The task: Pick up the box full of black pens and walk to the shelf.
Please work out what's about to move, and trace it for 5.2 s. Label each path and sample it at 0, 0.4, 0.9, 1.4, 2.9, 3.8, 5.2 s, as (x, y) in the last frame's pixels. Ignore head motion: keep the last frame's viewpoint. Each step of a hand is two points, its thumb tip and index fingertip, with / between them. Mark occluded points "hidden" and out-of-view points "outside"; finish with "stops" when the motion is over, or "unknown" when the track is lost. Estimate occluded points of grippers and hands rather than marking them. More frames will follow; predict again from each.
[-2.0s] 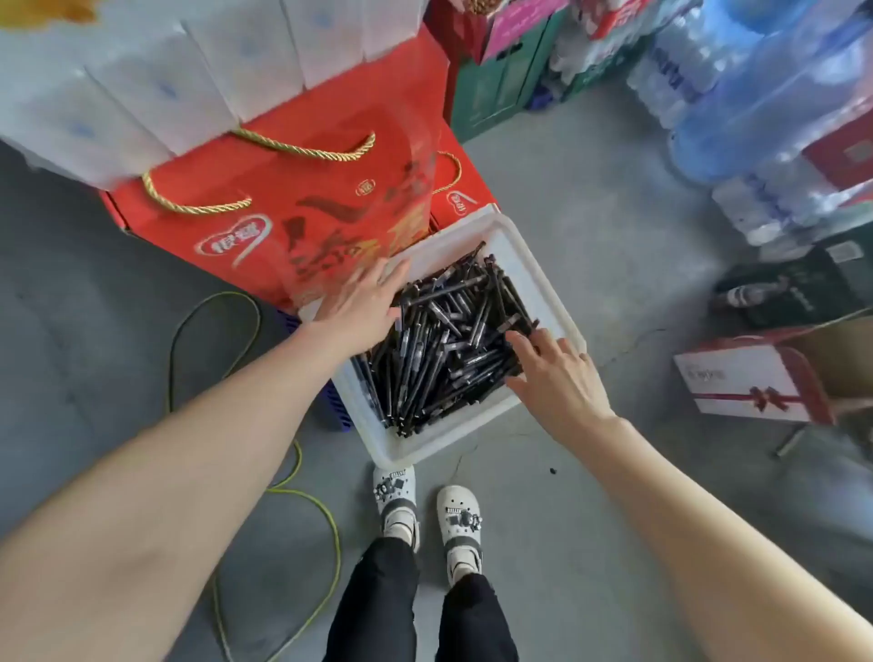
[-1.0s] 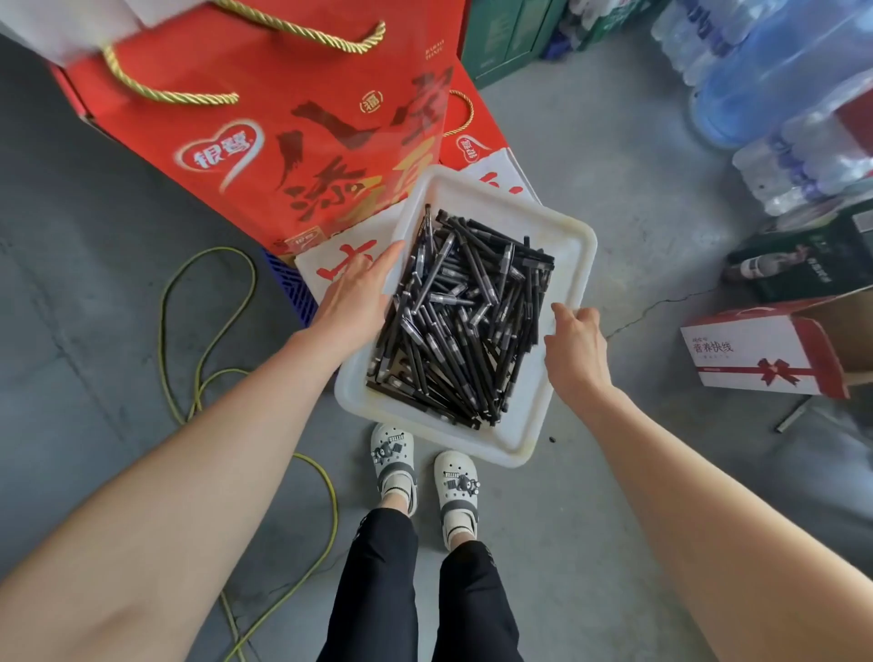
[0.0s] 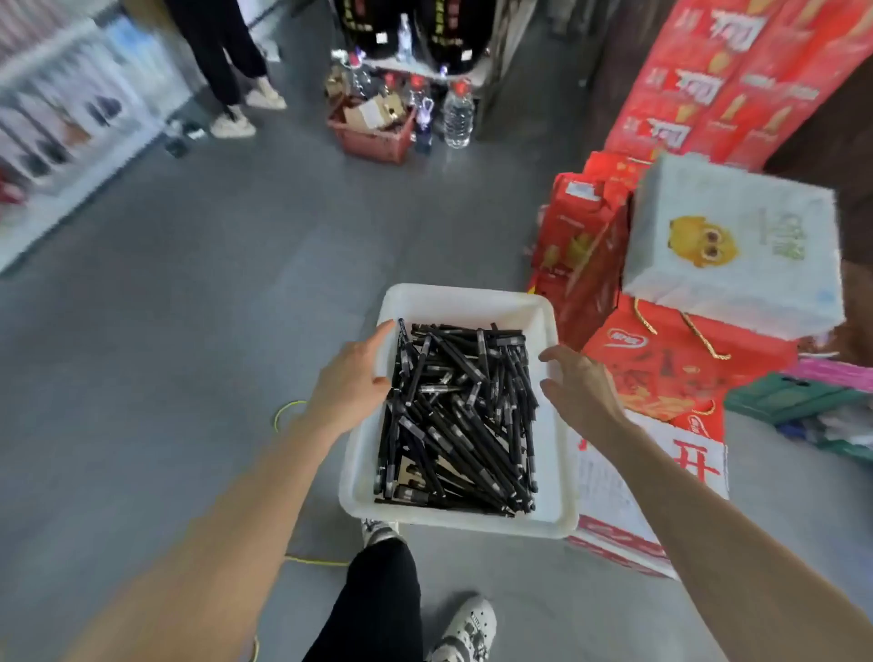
white plastic box of black pens: (461, 412) (316, 214) (243, 52) outside outside outside outside
left hand: (380, 375)/(393, 316) (228, 191)/(232, 149) (166, 37)/outside outside outside outside outside
right hand: (552, 385)/(542, 357) (397, 170)/(385, 153) (309, 19)/(299, 8) outside outside outside outside

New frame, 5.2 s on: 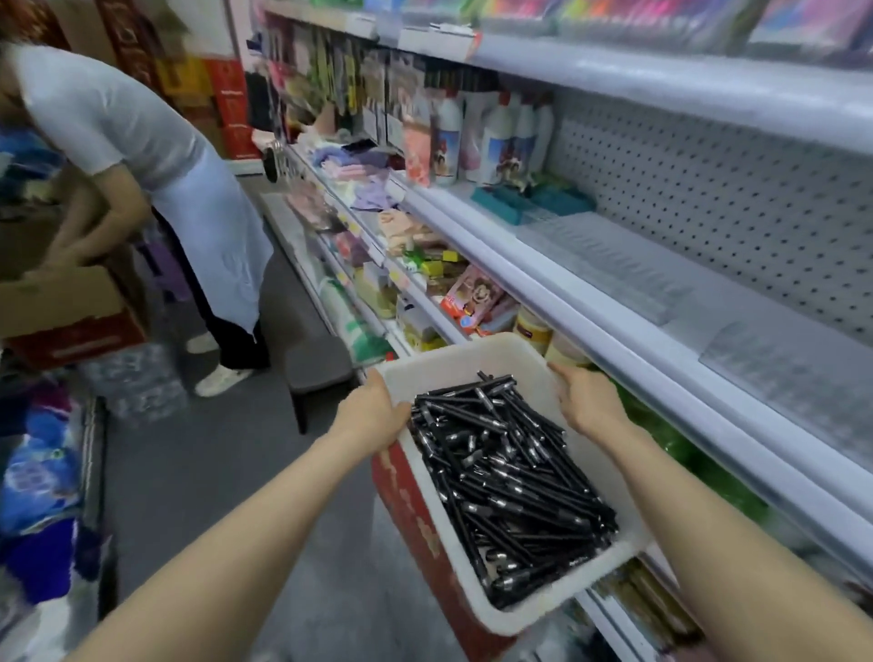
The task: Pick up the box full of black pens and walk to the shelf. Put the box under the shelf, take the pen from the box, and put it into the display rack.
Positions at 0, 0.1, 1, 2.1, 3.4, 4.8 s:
white plastic box of black pens: (507, 478) (502, 462) (447, 369) (441, 333) stops
black pen: hidden hidden hidden (534, 245) (562, 219) (563, 214)
left hand: (405, 400)/(379, 379) (400, 375)/(386, 355) (456, 308)/(458, 310) (533, 235)/(552, 211) (536, 252)/(553, 237) (533, 248)/(548, 234)
right hand: (567, 387)/(548, 354) (557, 375)/(537, 343) (490, 333)/(491, 343) (541, 232)/(539, 228) (558, 211)/(562, 219) (460, 335)/(469, 348)

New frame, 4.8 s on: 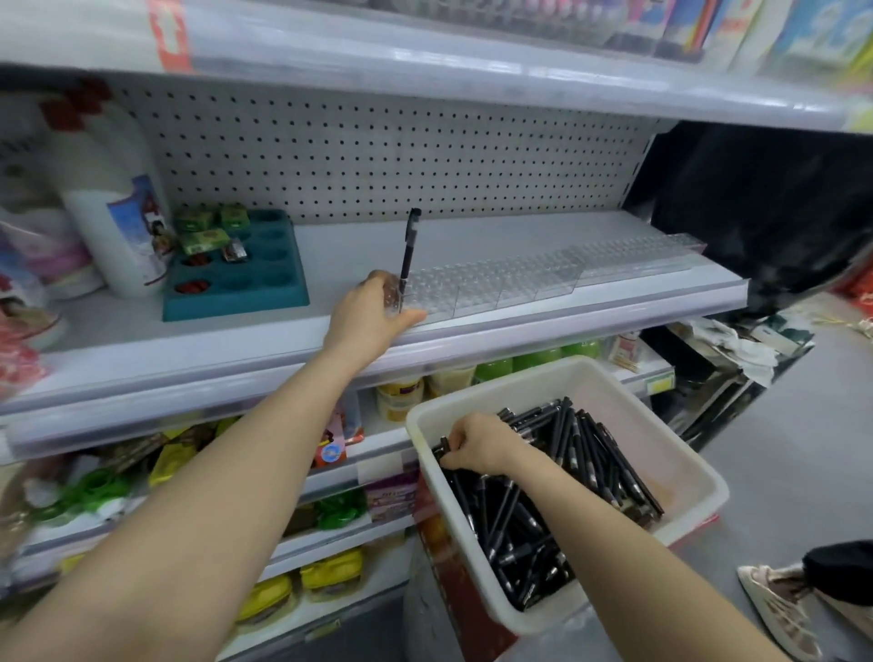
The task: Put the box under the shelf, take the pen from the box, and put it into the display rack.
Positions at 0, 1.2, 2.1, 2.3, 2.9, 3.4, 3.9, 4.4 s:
black pen: hidden (455, 272) (414, 249) stops
black pen: hidden hidden hidden hidden hidden hidden (496, 327) (454, 213)
left hand: (426, 309)/(393, 283) (420, 275)/(404, 232) (414, 296)/(391, 265) stops
right hand: (440, 462)/(458, 459) (463, 280)/(460, 273) (417, 251)/(417, 254) (417, 252)/(419, 255) (510, 372)/(507, 369) (480, 443)/(469, 428) (496, 336)/(497, 333) (456, 212)/(455, 218)

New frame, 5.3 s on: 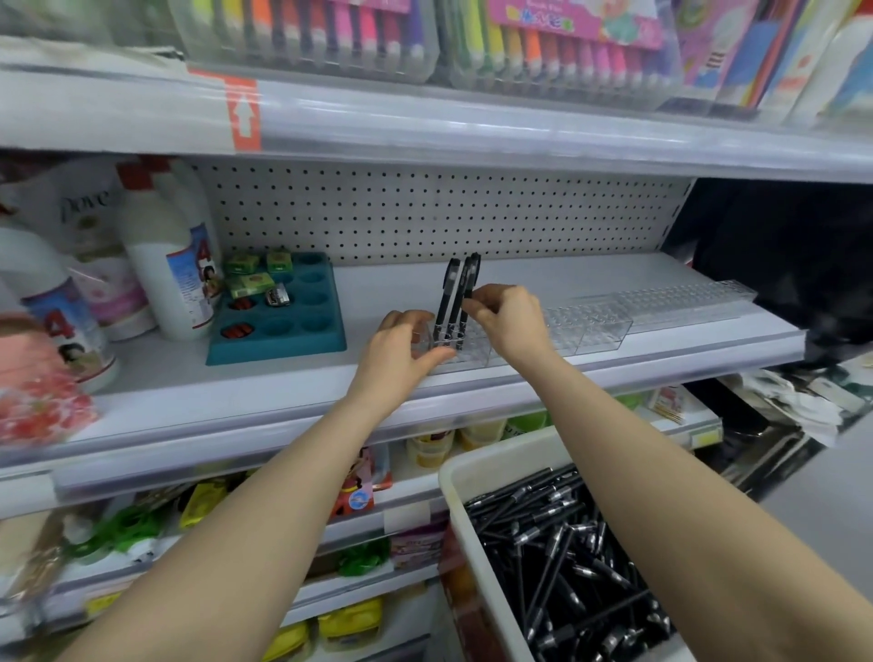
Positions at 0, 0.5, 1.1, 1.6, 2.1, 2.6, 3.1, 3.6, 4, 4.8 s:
black pen: hidden hidden hidden (533, 442) (530, 279) (490, 284) (483, 299) stops
right hand: (464, 302)/(467, 304) (533, 419)/(528, 421) (521, 503)/(512, 497) (550, 425)/(543, 423) (543, 262)/(544, 258) (498, 267)/(501, 263) (495, 302)/(497, 294) (510, 472)/(506, 468) (525, 493)/(510, 491) (541, 337)/(536, 330)

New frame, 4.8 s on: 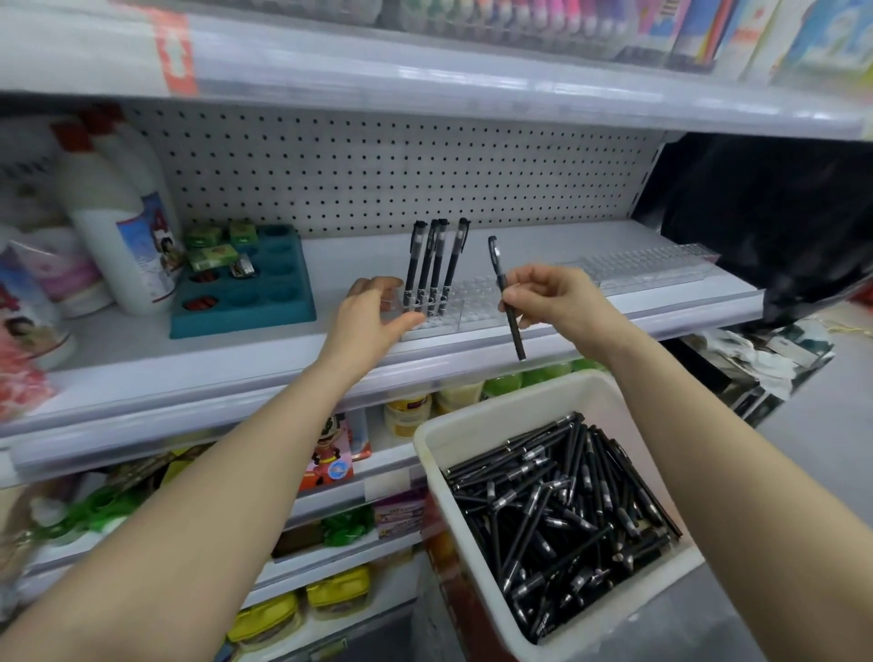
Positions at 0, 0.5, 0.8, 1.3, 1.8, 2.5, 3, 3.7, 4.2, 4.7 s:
black pen: (506, 298) (490, 228) (463, 259) stops
black pen: hidden hidden hidden hidden hidden (505, 300) (490, 234) (474, 263) stops
right hand: (508, 297)/(503, 292) (493, 228)/(498, 220) (464, 265)/(469, 257) (504, 287)/(496, 278) (558, 442)/(530, 443) (509, 289)/(512, 278) (502, 226)/(507, 213) (490, 269)/(493, 258) (498, 442)/(485, 440) (530, 432)/(518, 427)

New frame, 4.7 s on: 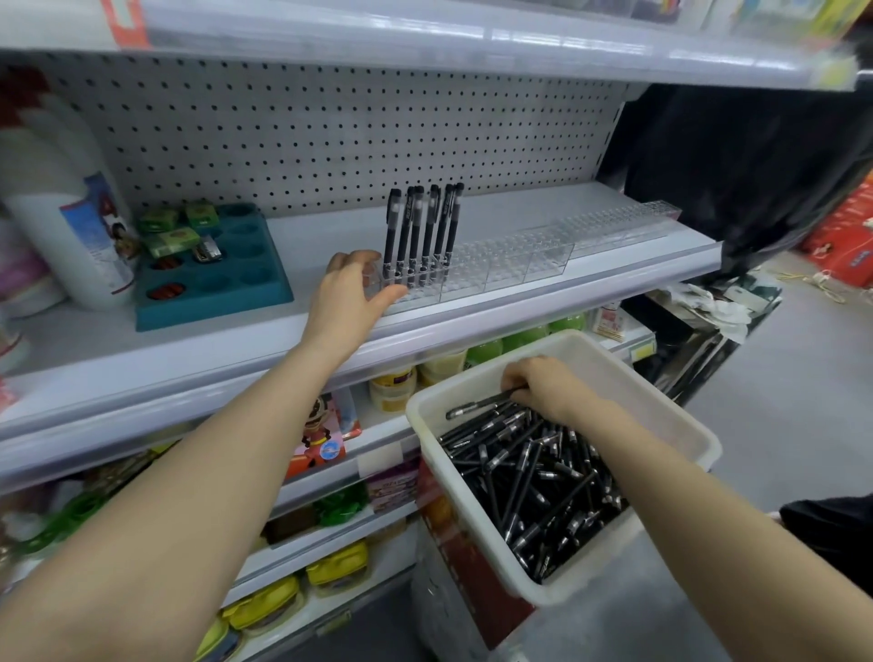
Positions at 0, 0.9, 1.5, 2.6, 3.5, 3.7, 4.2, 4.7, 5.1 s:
black pen: (488, 400) (480, 188) (460, 226) stops
black pen: hidden hidden hidden hidden hidden (502, 386) (528, 287) (506, 294) (526, 188)
left hand: (405, 283)/(378, 256) (407, 284)/(379, 254) (407, 284)/(379, 256) (406, 283)/(379, 254) (407, 284)/(372, 246) (400, 267)/(356, 218) (516, 314)/(515, 312) (502, 298)/(493, 281) (445, 306)/(435, 264)
right hand: (517, 394)/(506, 391) (474, 205)/(479, 201) (459, 242)/(464, 240) (474, 408)/(474, 403) (489, 439)/(480, 429) (493, 371)/(488, 364) (543, 272)/(552, 256) (513, 298)/(508, 290) (528, 186)/(526, 192)

